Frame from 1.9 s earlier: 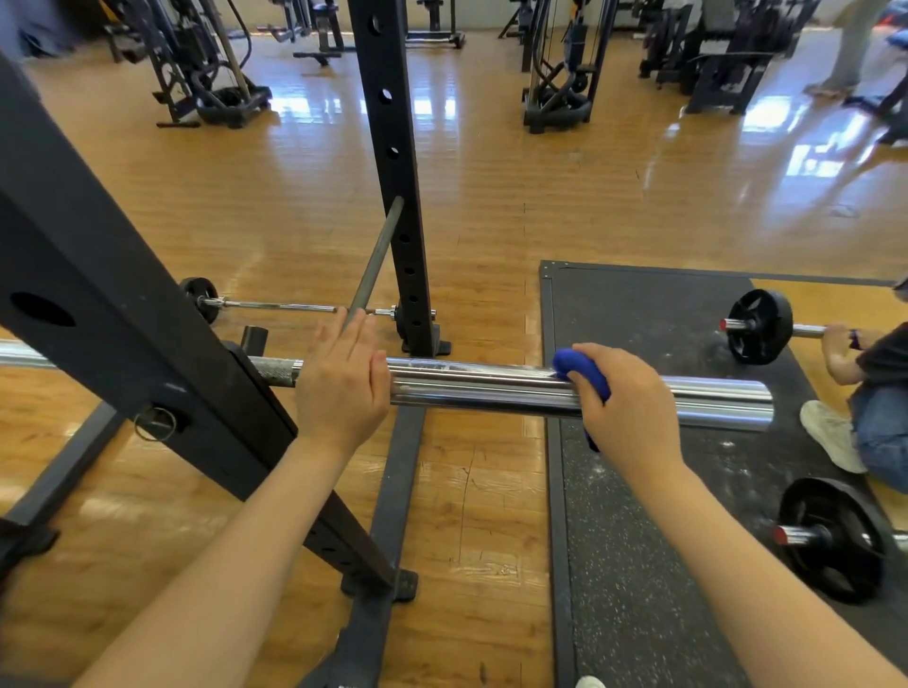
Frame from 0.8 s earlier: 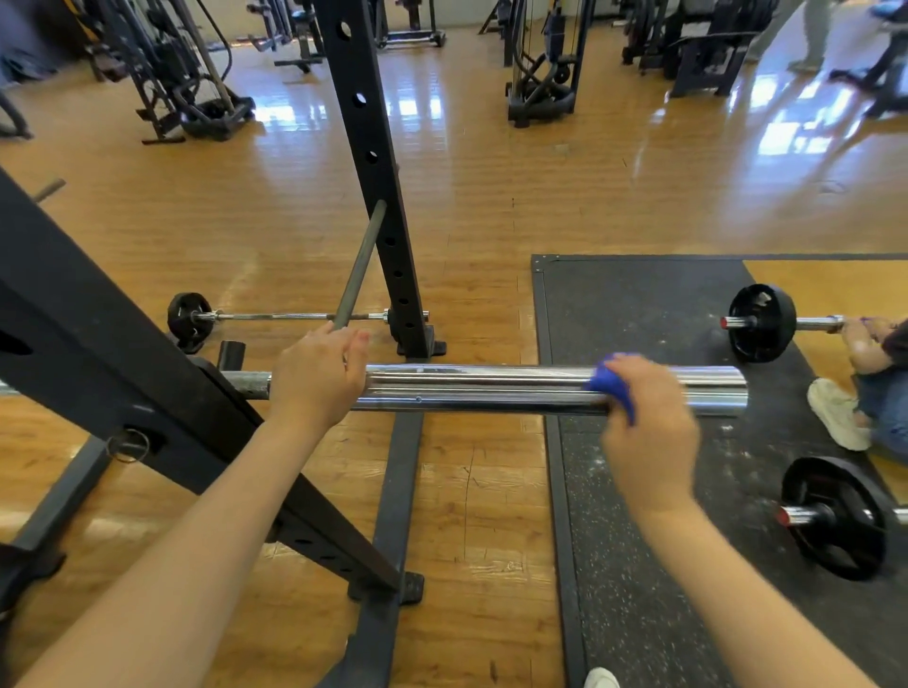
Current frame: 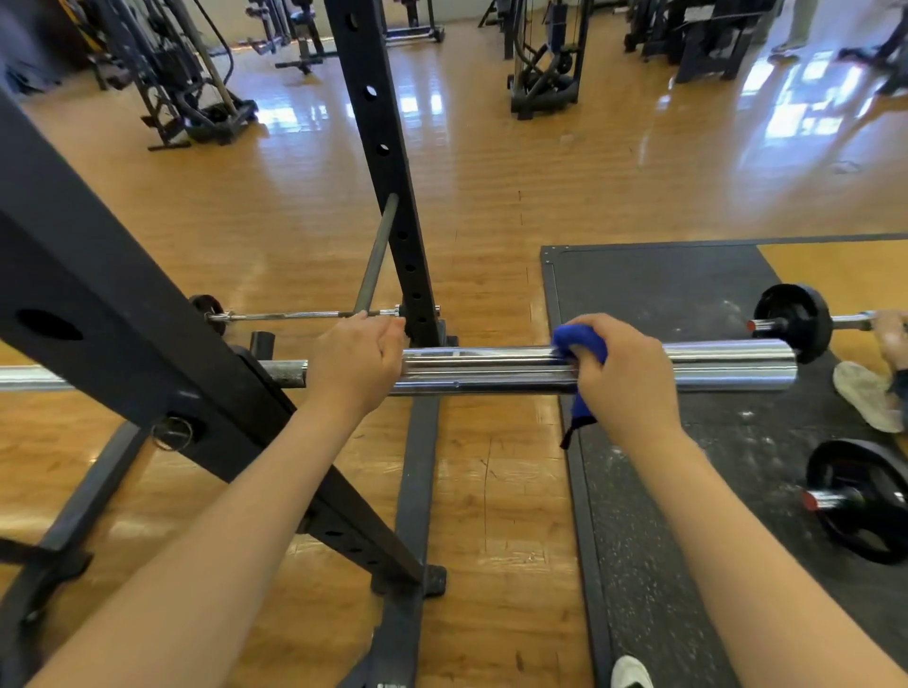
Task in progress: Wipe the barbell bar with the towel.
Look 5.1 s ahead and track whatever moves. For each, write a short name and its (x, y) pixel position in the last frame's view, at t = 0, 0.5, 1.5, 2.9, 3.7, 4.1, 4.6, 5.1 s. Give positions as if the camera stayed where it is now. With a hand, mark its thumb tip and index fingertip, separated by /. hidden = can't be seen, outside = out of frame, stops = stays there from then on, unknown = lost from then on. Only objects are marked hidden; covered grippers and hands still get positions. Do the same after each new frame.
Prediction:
blue towel: (582, 348) (598, 384) (571, 355) (583, 365) (579, 344) (564, 379) (576, 367) (571, 399)
left hand: (392, 316)/(393, 347) (394, 320)/(387, 348) (381, 339)/(374, 311) (375, 323)/(373, 305) (387, 331)/(375, 309) (395, 325)/(384, 335) (388, 356)/(378, 319) (383, 348)/(376, 319)
right hand: (581, 342)/(561, 330) (604, 386)/(589, 357) (581, 351)/(567, 330) (567, 359)/(573, 328) (576, 332)/(575, 305) (567, 372)/(566, 351) (580, 349)/(576, 324) (573, 400)/(562, 361)

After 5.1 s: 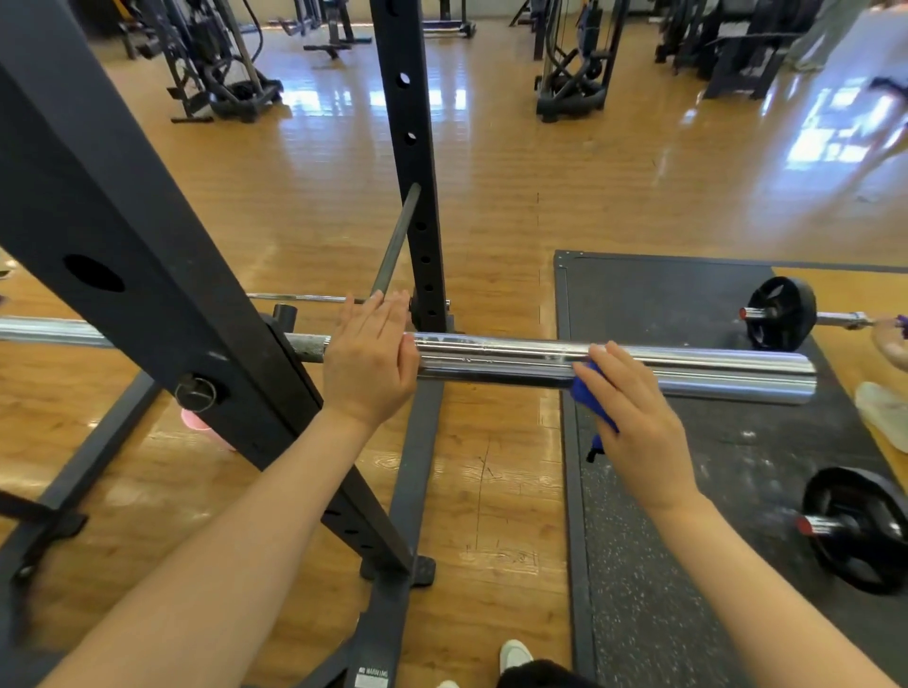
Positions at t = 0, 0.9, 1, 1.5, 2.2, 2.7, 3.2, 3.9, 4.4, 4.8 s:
blue towel: (589, 396) (587, 379) (580, 387) (564, 334) (591, 361) (575, 375) (598, 331) (545, 423) (554, 356) (534, 392)
left hand: (406, 331)/(400, 302) (404, 314)/(393, 291) (407, 305)/(394, 281) (413, 330)/(393, 294) (427, 295)/(406, 311) (412, 320)/(401, 302) (408, 318)/(402, 294) (421, 280)/(408, 257) (408, 334)/(401, 305) (424, 299)/(417, 306)
right hand: (591, 397)/(582, 358) (591, 374)/(580, 351) (588, 387)/(572, 358) (558, 317)/(546, 302) (594, 347)/(592, 324) (579, 375)/(573, 345) (606, 321)/(605, 293) (559, 414)/(544, 384) (524, 364)/(546, 322) (544, 412)/(532, 362)

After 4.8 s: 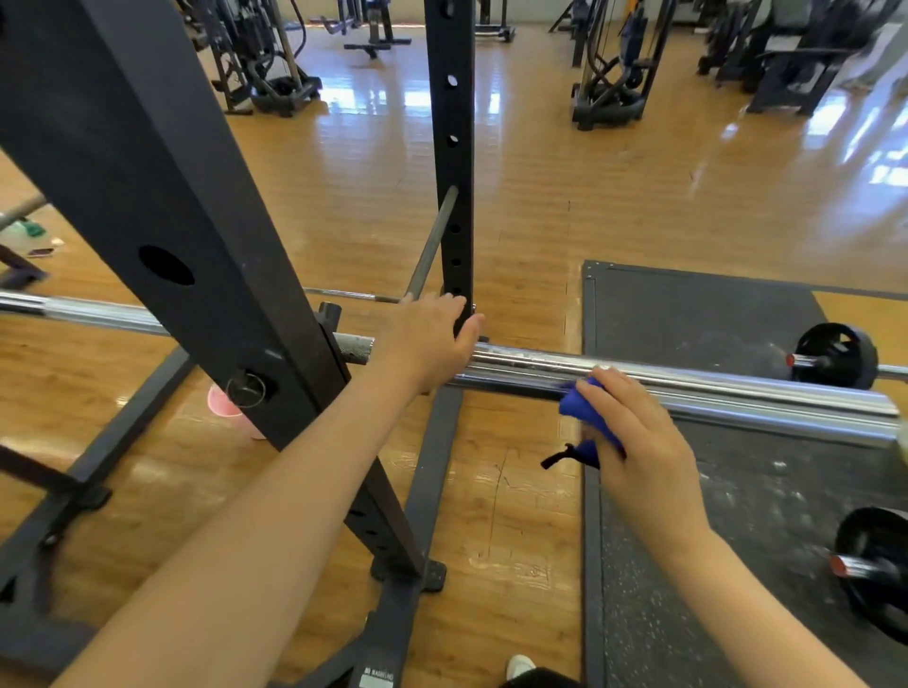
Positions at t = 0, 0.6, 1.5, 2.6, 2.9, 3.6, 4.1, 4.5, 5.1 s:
blue towel: (586, 411) (592, 401) (566, 388) (594, 357) (591, 390) (580, 365) (592, 371) (573, 396) (579, 355)
left hand: (477, 307)/(465, 313) (481, 317)/(464, 309) (481, 299)/(469, 323) (465, 354)/(460, 314) (468, 338)/(452, 307) (456, 344)/(443, 307) (473, 305)/(452, 270) (460, 336)/(440, 297) (452, 362)/(437, 310)
right hand: (594, 432)/(587, 381) (612, 407)/(597, 369) (579, 387)/(569, 352) (604, 351)/(594, 326) (603, 390)/(592, 362) (593, 361)/(578, 342) (601, 362)/(590, 331) (588, 407)/(570, 372) (588, 346)/(575, 321)

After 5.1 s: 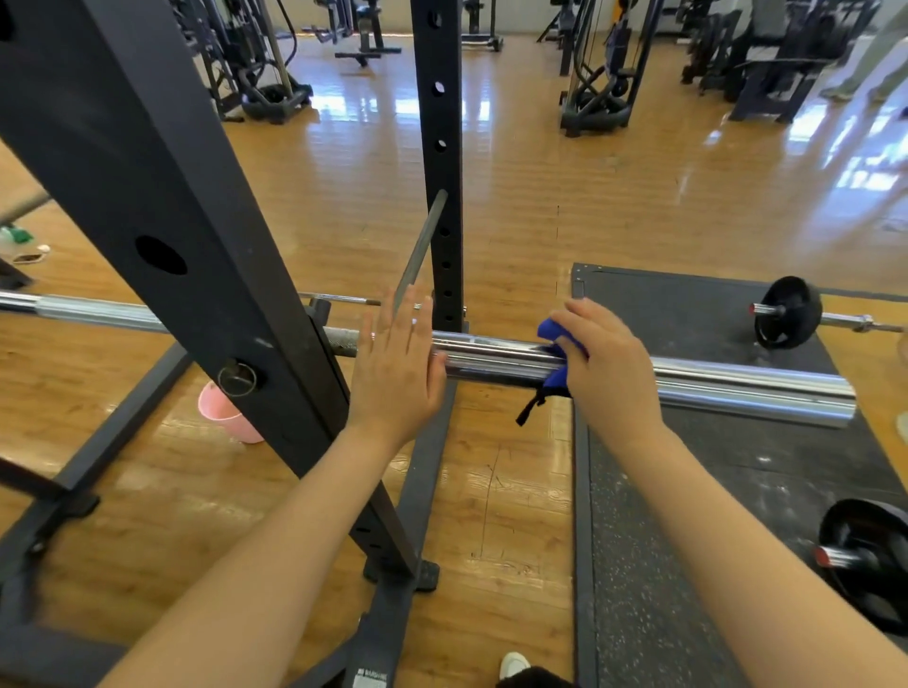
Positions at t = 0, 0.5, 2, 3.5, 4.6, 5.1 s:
blue towel: (558, 345) (541, 433) (573, 363) (505, 375) (489, 369) (476, 346)
chrome barbell: (511, 362) (515, 362) (518, 365) (479, 358) (470, 357) (458, 357)
left hand: (437, 353)/(423, 304) (458, 309)/(441, 303) (439, 303)/(433, 289) (433, 325)/(420, 296) (439, 305)/(423, 283) (438, 309)/(436, 290)
right hand: (565, 336)/(553, 313) (556, 450)/(539, 408) (582, 372)/(572, 343) (530, 407)/(509, 367) (514, 394)/(494, 358) (491, 363)/(480, 332)

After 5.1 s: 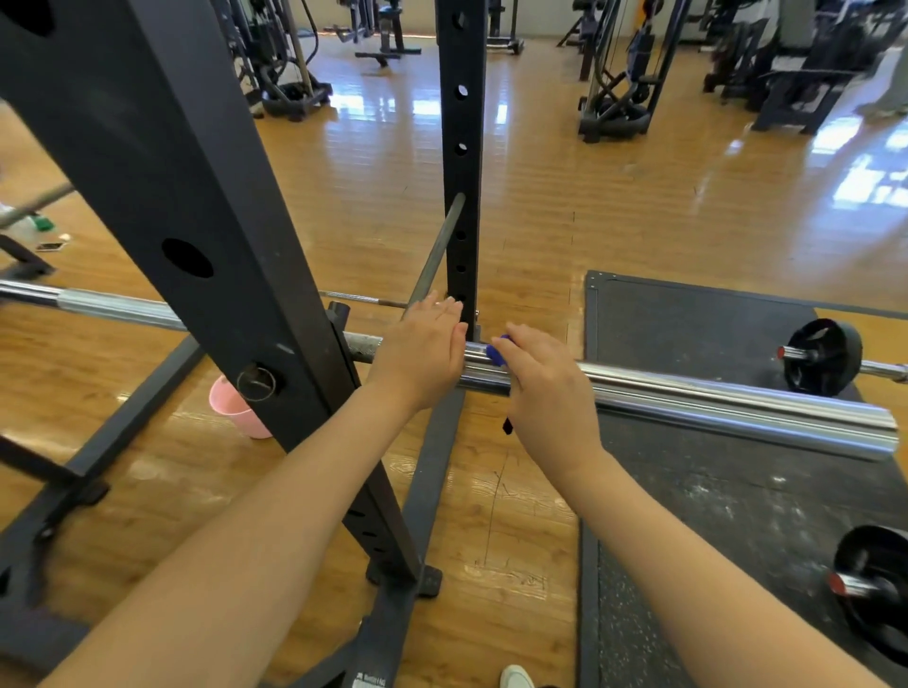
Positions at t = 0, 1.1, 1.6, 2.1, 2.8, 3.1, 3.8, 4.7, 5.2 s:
blue towel: (498, 357) (529, 361) (759, 406) (612, 381) (558, 373) (746, 410) (610, 387) (737, 410) (664, 395)
chrome barbell: (478, 367) (499, 370) (539, 377) (536, 377) (520, 374) (541, 378) stops
left hand: (461, 318)/(458, 298) (455, 320)/(458, 306) (452, 322)/(453, 311) (456, 321)/(453, 311) (463, 336)/(458, 314) (464, 338)/(459, 315) (459, 312)/(460, 309) (465, 323)/(460, 304) (459, 340)/(449, 302)
right hand: (512, 376)/(503, 343) (538, 373)/(536, 349) (782, 401)/(771, 375) (619, 374)/(615, 358) (568, 387)/(562, 359) (769, 407)/(760, 379) (630, 393)/(615, 367) (770, 413)/(755, 387) (680, 401)/(673, 377)

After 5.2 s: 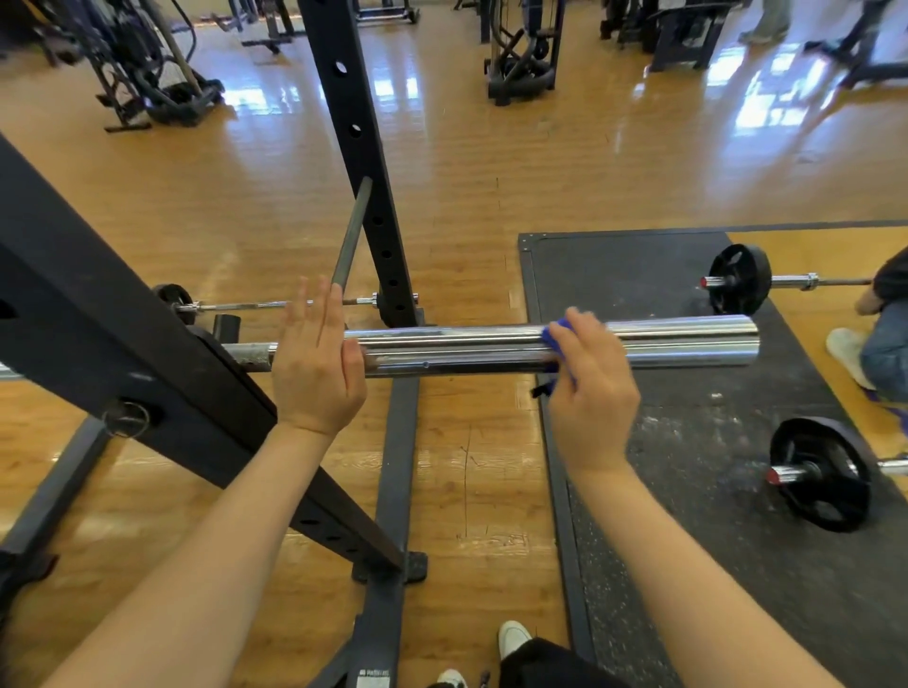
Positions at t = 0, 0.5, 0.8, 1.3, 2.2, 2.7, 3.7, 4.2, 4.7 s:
blue towel: (553, 343) (441, 348) (367, 343) (406, 342) (479, 341) (400, 352) (620, 343) (611, 343) (541, 352)
chrome barbell: (443, 349) (403, 350) (480, 347) (471, 349) (436, 350) (380, 352) (439, 349) stops
left hand: (347, 329)/(334, 292) (343, 315)/(344, 292) (342, 311)/(341, 285) (340, 313)/(341, 294) (341, 311)/(344, 294) (340, 314)/(342, 293) (342, 315)/(345, 300) (342, 313)/(341, 297) (360, 358)/(332, 301)
right hand: (566, 346)/(559, 324) (458, 363)/(439, 336) (400, 375)/(370, 345) (382, 356)/(362, 332) (492, 342)/(487, 319) (426, 361)/(402, 332) (642, 342)/(632, 311) (623, 346)/(619, 316) (558, 362)/(546, 331)

